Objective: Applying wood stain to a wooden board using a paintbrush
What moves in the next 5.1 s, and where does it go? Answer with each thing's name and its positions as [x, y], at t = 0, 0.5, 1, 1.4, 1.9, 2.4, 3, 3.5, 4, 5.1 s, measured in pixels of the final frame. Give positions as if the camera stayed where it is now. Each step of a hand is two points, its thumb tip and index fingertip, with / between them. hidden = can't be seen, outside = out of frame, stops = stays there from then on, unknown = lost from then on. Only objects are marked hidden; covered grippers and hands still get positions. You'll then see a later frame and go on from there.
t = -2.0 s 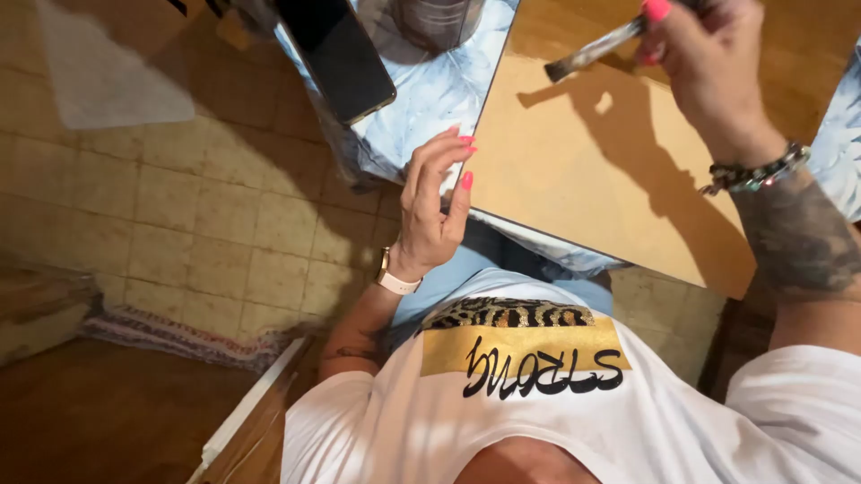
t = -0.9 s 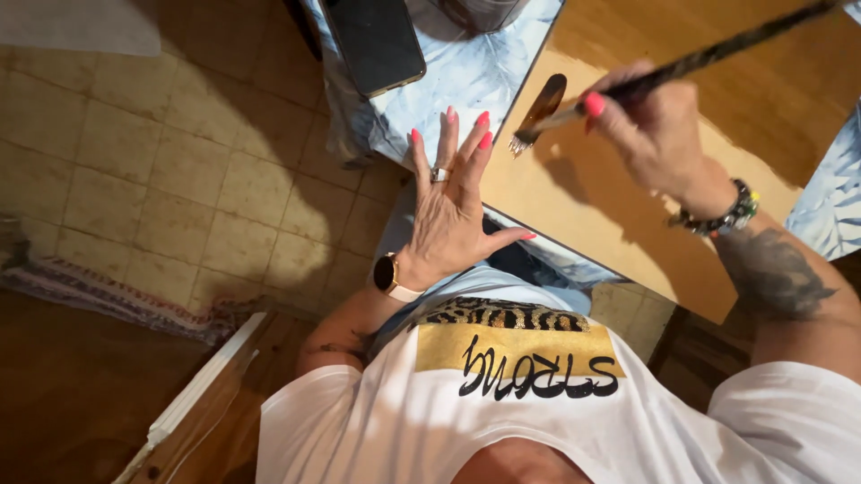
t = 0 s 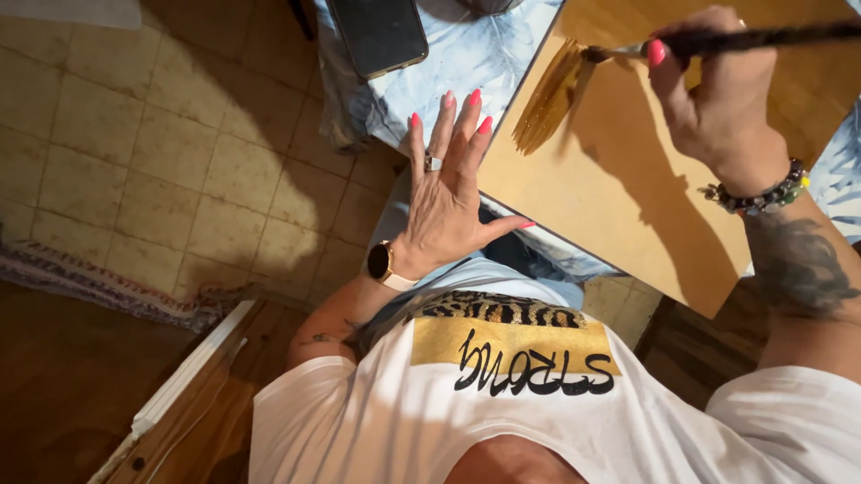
long black-handled paintbrush: [733, 40] [722, 44] [676, 83] [659, 37] [625, 58] [629, 45] [638, 21] [620, 12] hidden [628, 168]
left hand: [540, 226]/[488, 124] [541, 220]/[490, 121] [537, 220]/[486, 116] [537, 224]/[486, 119] [537, 222]/[482, 119] [537, 222]/[479, 120] [536, 223]/[484, 120] [535, 223]/[483, 121] [537, 229]/[481, 124] [523, 255]/[460, 138]
right hand: [660, 44]/[670, 35] [661, 56]/[658, 60] [604, 106]/[594, 97] [603, 51]/[604, 51] [577, 86]/[573, 88] [588, 61]/[592, 62] [606, 29]/[613, 30] outside/[634, 8] unknown

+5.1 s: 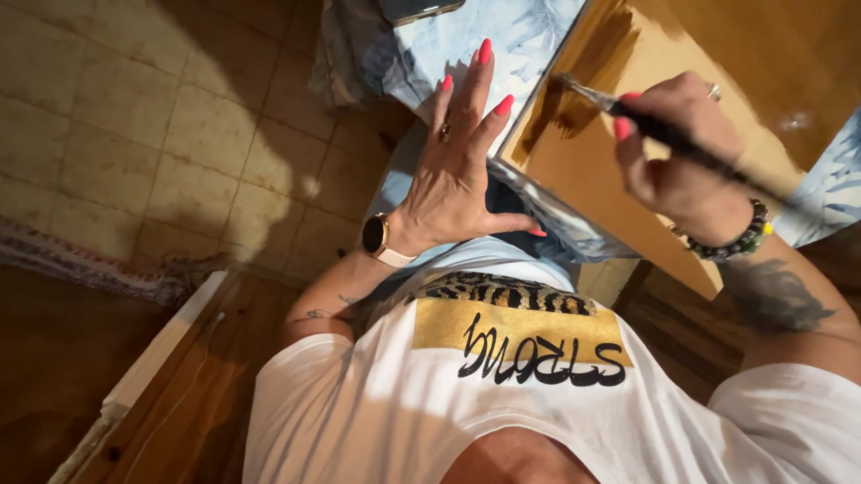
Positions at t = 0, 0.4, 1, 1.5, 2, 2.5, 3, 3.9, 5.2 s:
long black-handled paintbrush: [686, 148] [613, 250] [620, 284] [603, 268] [664, 228] [670, 234] [685, 241] [703, 175] [714, 175]
right hand: [625, 112]/[615, 113] [560, 203]/[568, 169] [548, 224]/[558, 209] [548, 219]/[554, 189] [588, 205]/[598, 213] [584, 201]/[584, 187] [605, 208]/[603, 197] [595, 172]/[591, 166] [624, 154]/[623, 157]

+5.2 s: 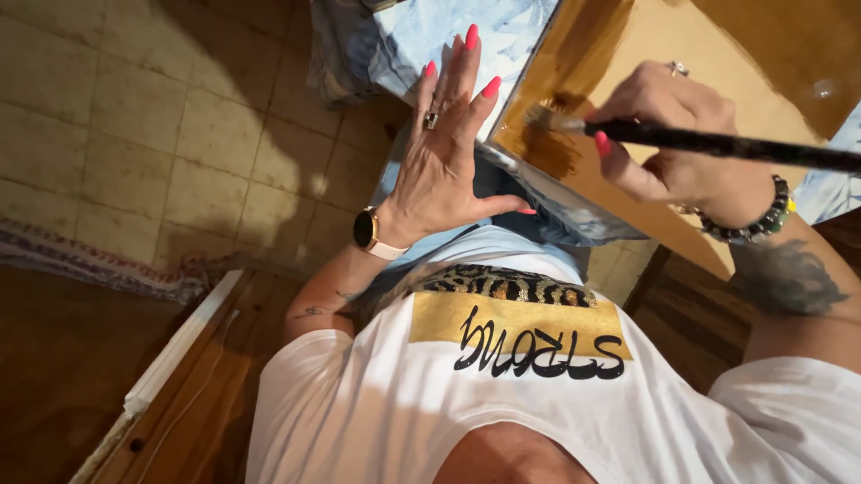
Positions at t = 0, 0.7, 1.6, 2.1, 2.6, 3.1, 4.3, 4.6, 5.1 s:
long black-handled paintbrush: [706, 144] [744, 115] [753, 143] [756, 142] [685, 43] [611, 14] [537, 41] [561, 64] [683, 7]
left hand: [547, 215]/[504, 82] [548, 214]/[506, 84] [546, 211]/[508, 88] [548, 212]/[508, 87] [546, 212]/[487, 86] [501, 221]/[412, 113] [490, 217]/[417, 122] [491, 214]/[415, 118] [499, 220]/[427, 126]
right hand: [611, 127]/[611, 131] [658, 126]/[654, 122] [663, 142]/[653, 144] [659, 149]/[659, 149] [643, 102]/[642, 87] [592, 82]/[606, 58] [531, 115]/[562, 108] [569, 133]/[604, 127] [646, 66]/[636, 51]

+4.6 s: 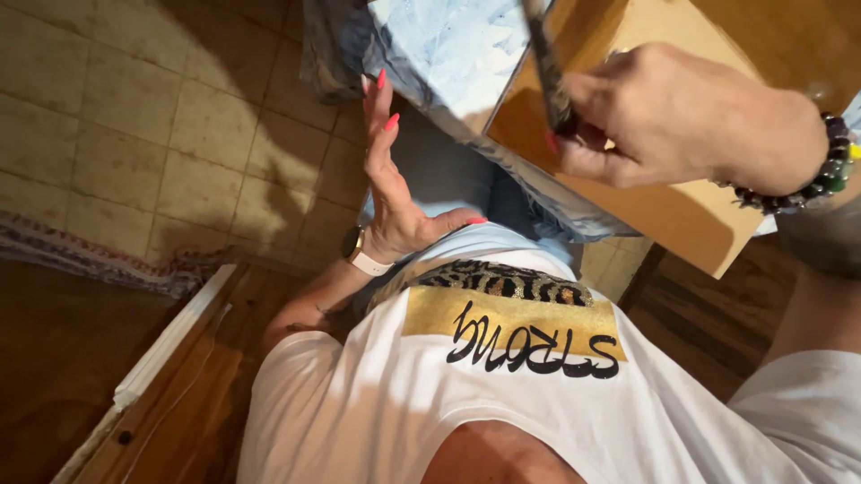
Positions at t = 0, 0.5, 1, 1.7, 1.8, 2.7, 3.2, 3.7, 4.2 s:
long black-handled paintbrush: [548, 67] [668, 12] outside outside outside [764, 35] [778, 43] [781, 47] [758, 44]
left hand: [478, 217]/[401, 121] [486, 223]/[412, 129] [534, 228]/[475, 123] [562, 176]/[489, 33] [567, 162]/[495, 13] [538, 134]/outside [534, 136]/[460, 3] [533, 134]/[457, 9] [532, 137]/[458, 11]
right hand: [556, 136]/[590, 131] [631, 71]/[622, 55] [582, 14]/outside outside [684, 10]/outside [701, 73]/[698, 60] [665, 84]/[662, 71] [652, 93]/[650, 77] [664, 97]/[659, 85]

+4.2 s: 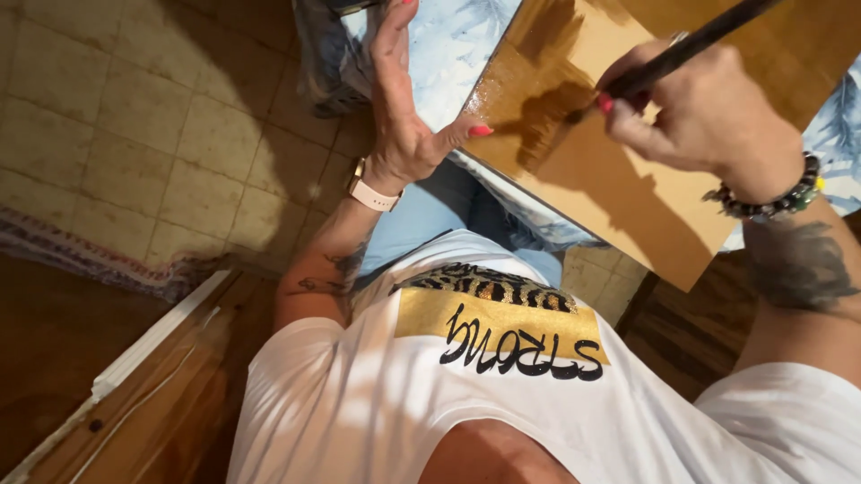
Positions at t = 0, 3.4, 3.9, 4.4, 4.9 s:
left hand: [483, 127]/[411, 10] [493, 117]/outside [501, 123]/outside [500, 115]/outside [500, 97]/outside

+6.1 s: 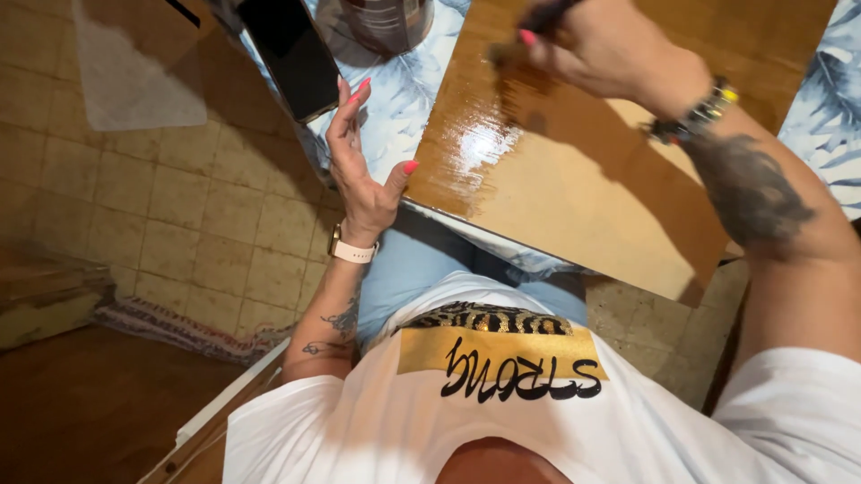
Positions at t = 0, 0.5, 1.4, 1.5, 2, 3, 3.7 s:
long black-handled paintbrush: [545, 16] [521, 6] [590, 36] [600, 33] [576, 37] [513, 31] [511, 41]
right hand: [529, 42]/[526, 43] [514, 26]/[509, 10] [549, 75]/[580, 78] [578, 60]/[586, 62] [557, 70]/[587, 70] [509, 46]/[512, 43] [494, 64]/[490, 58]

